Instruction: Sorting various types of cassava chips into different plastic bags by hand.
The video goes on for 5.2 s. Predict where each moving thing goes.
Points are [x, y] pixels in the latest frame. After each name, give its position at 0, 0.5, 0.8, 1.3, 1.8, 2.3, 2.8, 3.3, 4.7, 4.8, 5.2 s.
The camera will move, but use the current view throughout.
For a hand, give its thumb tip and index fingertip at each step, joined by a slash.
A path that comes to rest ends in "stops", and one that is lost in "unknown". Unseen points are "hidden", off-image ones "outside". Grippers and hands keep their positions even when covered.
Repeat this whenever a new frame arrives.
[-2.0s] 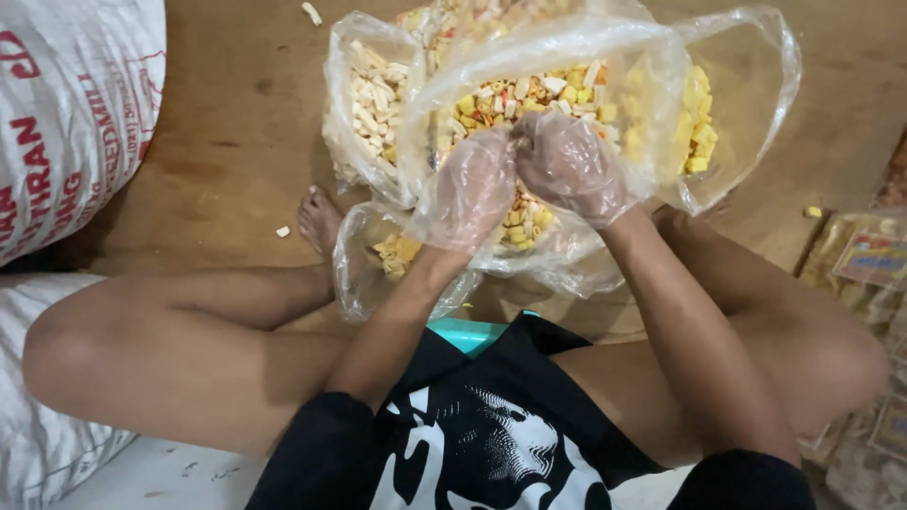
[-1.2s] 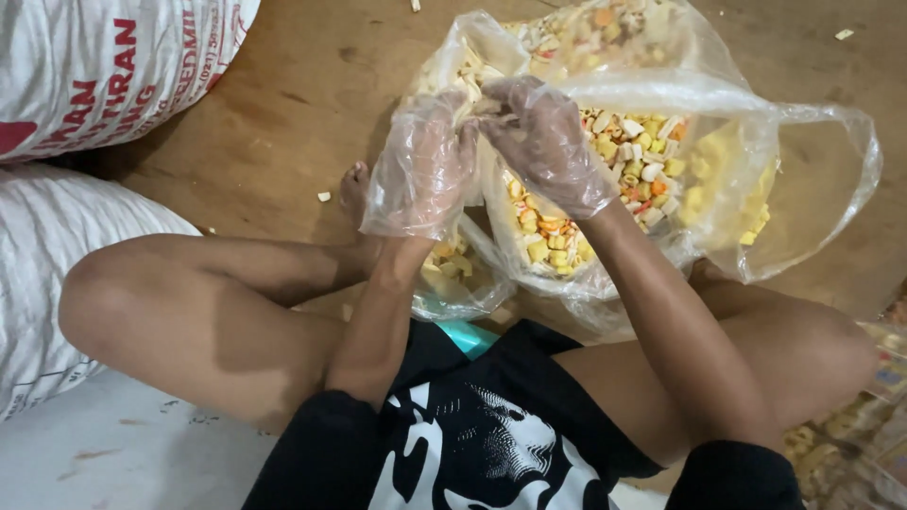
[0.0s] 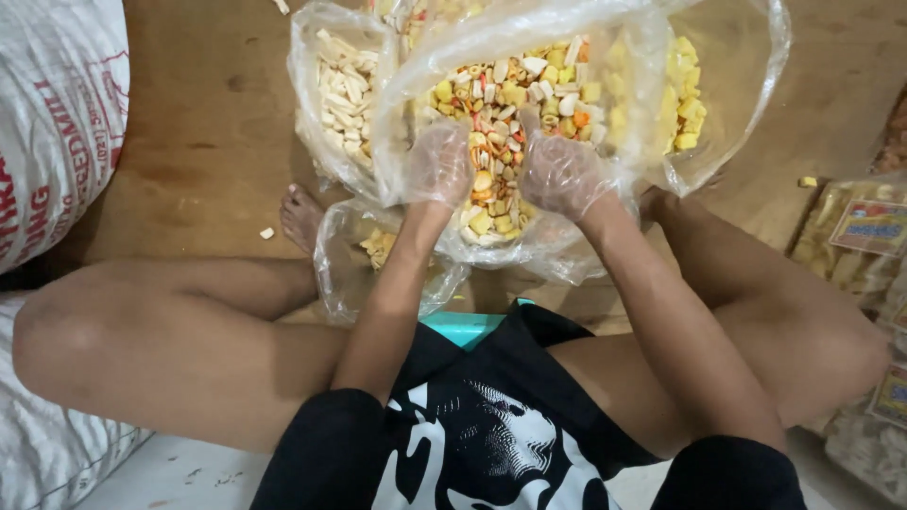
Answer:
handful of yellow cassava chips: hidden hidden hidden [447, 138] [471, 125] [548, 119] [728, 135] [743, 124] hidden hidden hidden
left hand: [438, 128]/[437, 136] [465, 140]/[468, 133] [461, 142]/[457, 115] [442, 142]/[434, 108] [471, 135]/[467, 127] [545, 132]/[555, 106] [710, 143]/[735, 114] [721, 131]/[733, 100] [477, 189]/[474, 189] [493, 204]/[495, 192] [494, 202]/[498, 198]
right hand: [532, 157]/[537, 105] [500, 140]/[499, 125] [474, 111]/[477, 107] [451, 123]/[467, 108] [478, 126]/[488, 120] [566, 123]/[558, 108] [751, 152]/[757, 130] [775, 151]/[783, 122] [513, 204]/[524, 199] [514, 210]/[522, 202] [501, 195]/[510, 200]

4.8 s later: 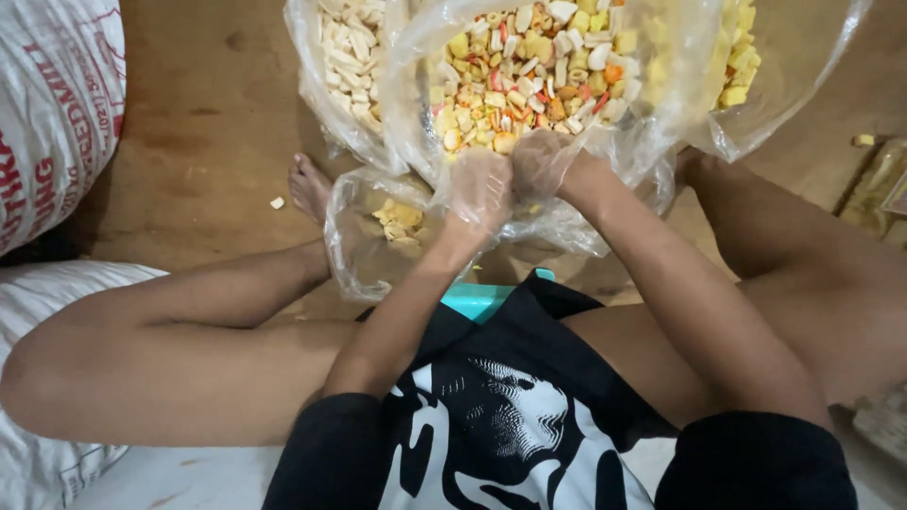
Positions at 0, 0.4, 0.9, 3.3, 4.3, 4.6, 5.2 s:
left hand: [500, 182]/[502, 169] [501, 180]/[505, 175] [505, 178]/[506, 185] [485, 136]/[491, 128] [487, 124]/[491, 117] [503, 133]/[500, 121] [503, 125]/[499, 120]
right hand: [522, 188]/[531, 178] [508, 173]/[518, 178] [519, 186]/[531, 191] [541, 102]/[550, 111] [505, 102]/[521, 100] [542, 91]/[534, 89] [542, 112]/[540, 116]

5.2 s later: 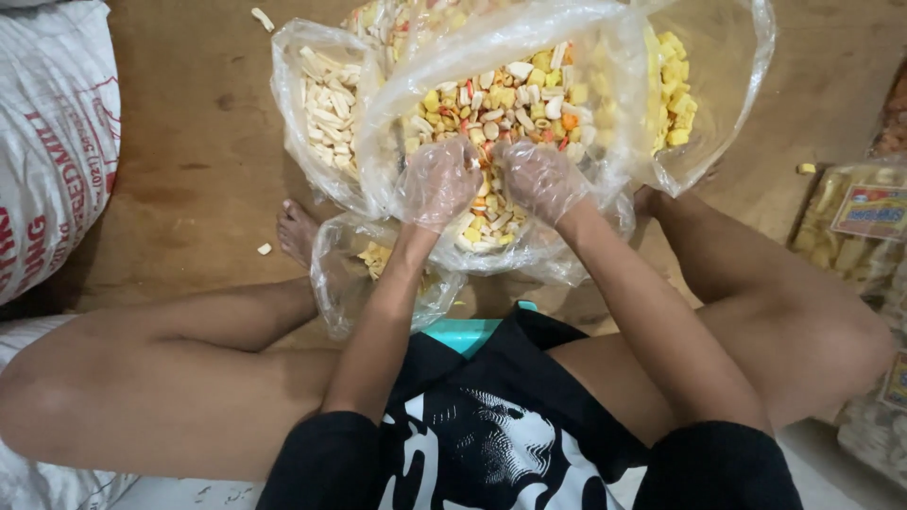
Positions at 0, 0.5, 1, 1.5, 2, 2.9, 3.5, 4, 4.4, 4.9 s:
handful of white cassava sticks: hidden [466, 138] [353, 122] [294, 113] hidden hidden hidden hidden hidden hidden
left hand: [473, 172]/[469, 168] [469, 141]/[470, 148] [350, 133]/[351, 118] [292, 142]/[288, 126] [452, 141]/[445, 137] [499, 124]/[494, 105] [489, 135]/[493, 120] [488, 139]/[489, 143] [437, 137]/[451, 111] [479, 140]/[482, 123]
right hand: [509, 159]/[508, 162] [485, 131]/[481, 121] [391, 111]/[369, 92] [337, 111]/[323, 101] [450, 108]/[456, 111] [530, 127]/[522, 77] [526, 135]/[515, 116] [506, 137]/[506, 135] [526, 113]/[509, 113] [499, 132]/[485, 120]

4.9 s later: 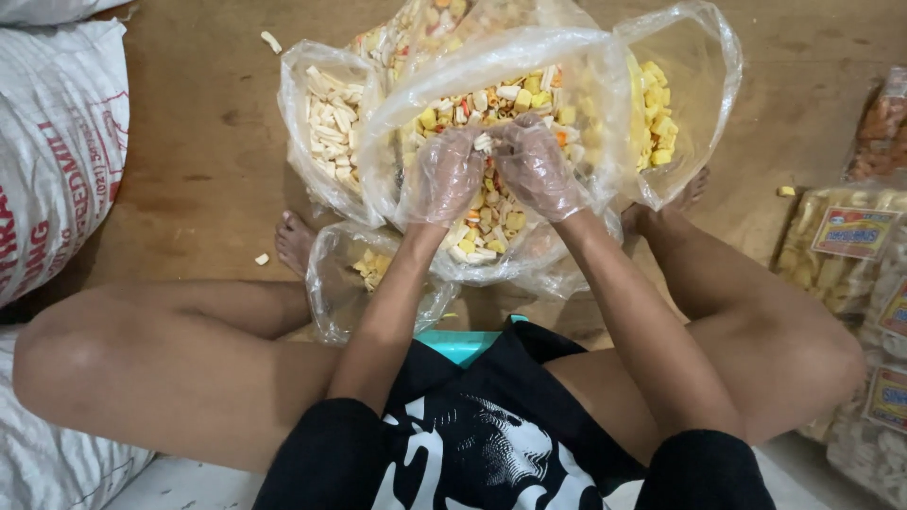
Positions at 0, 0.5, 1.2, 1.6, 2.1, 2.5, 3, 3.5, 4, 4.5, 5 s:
handful of white cassava sticks: [483, 143] [454, 150] [322, 134] [302, 119] hidden hidden hidden hidden hidden hidden hidden
left hand: [477, 159]/[480, 144] [455, 155]/[442, 166] [326, 142]/[322, 147] [296, 147]/[270, 96] [340, 137]/[339, 138] [423, 161]/[420, 160] [409, 154]/[401, 163] [447, 177]/[443, 163] [440, 164]/[437, 148] stops
right hand: [496, 154]/[483, 142] [469, 147]/[460, 140] [328, 136]/[328, 133] [325, 101]/[284, 69] [341, 114]/[348, 120] [442, 137]/[461, 145] [529, 114]/[535, 115] [540, 133]/[524, 109] [506, 136]/[504, 128] [504, 146]/[513, 140] [486, 140]/[494, 131]

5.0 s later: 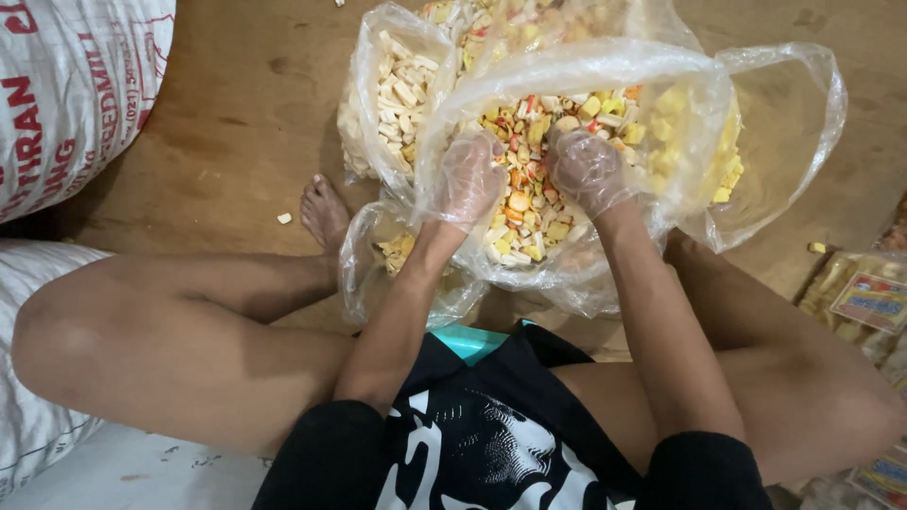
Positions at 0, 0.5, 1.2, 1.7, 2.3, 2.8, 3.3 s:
handful of white cassava sticks: hidden hidden [506, 163] [495, 147] [378, 99] [384, 86] hidden
left hand: [499, 171]/[497, 154] [501, 174]/[498, 153] [504, 171]/[503, 153] [490, 166]/[494, 154] [379, 118]/[375, 87] [374, 108]/[375, 79] [487, 169]/[500, 161]
right hand: [549, 150]/[557, 142] [539, 147]/[543, 142] [538, 149]/[537, 136] [495, 154]/[506, 156] [394, 97]/[393, 83] [408, 69]/[392, 59] [474, 147]/[485, 142]

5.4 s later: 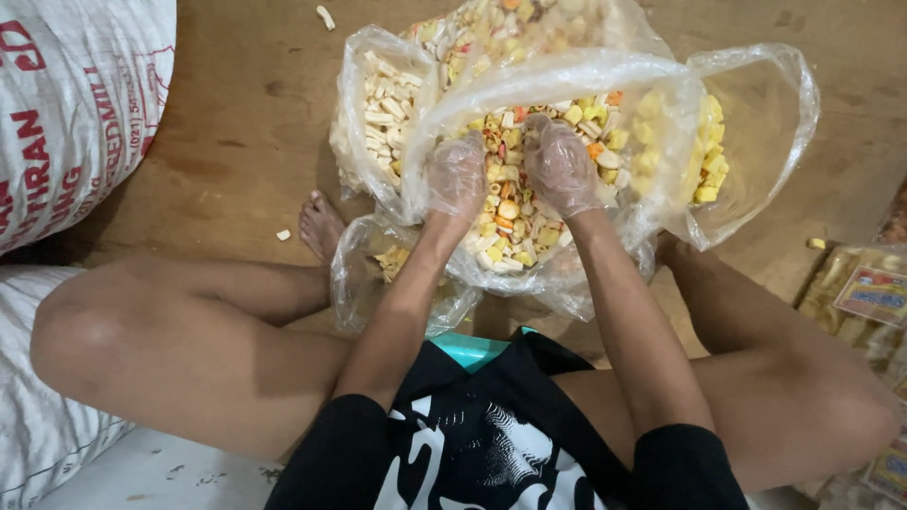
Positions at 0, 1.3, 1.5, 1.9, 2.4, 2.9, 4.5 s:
handful of white cassava sticks: hidden [498, 143] [493, 148] [482, 170] [394, 125] [380, 100] hidden
left hand: [443, 151]/[458, 133] [482, 163]/[478, 132] [485, 163]/[488, 151] [467, 171]/[477, 155] [392, 141]/[391, 120] [375, 139]/[374, 102] [480, 173]/[469, 158]
right hand: [529, 144]/[529, 128] [546, 134]/[526, 124] [508, 155]/[507, 145] [494, 152]/[488, 142] [413, 117]/[393, 99] [405, 79]/[396, 68] [532, 165]/[522, 130]

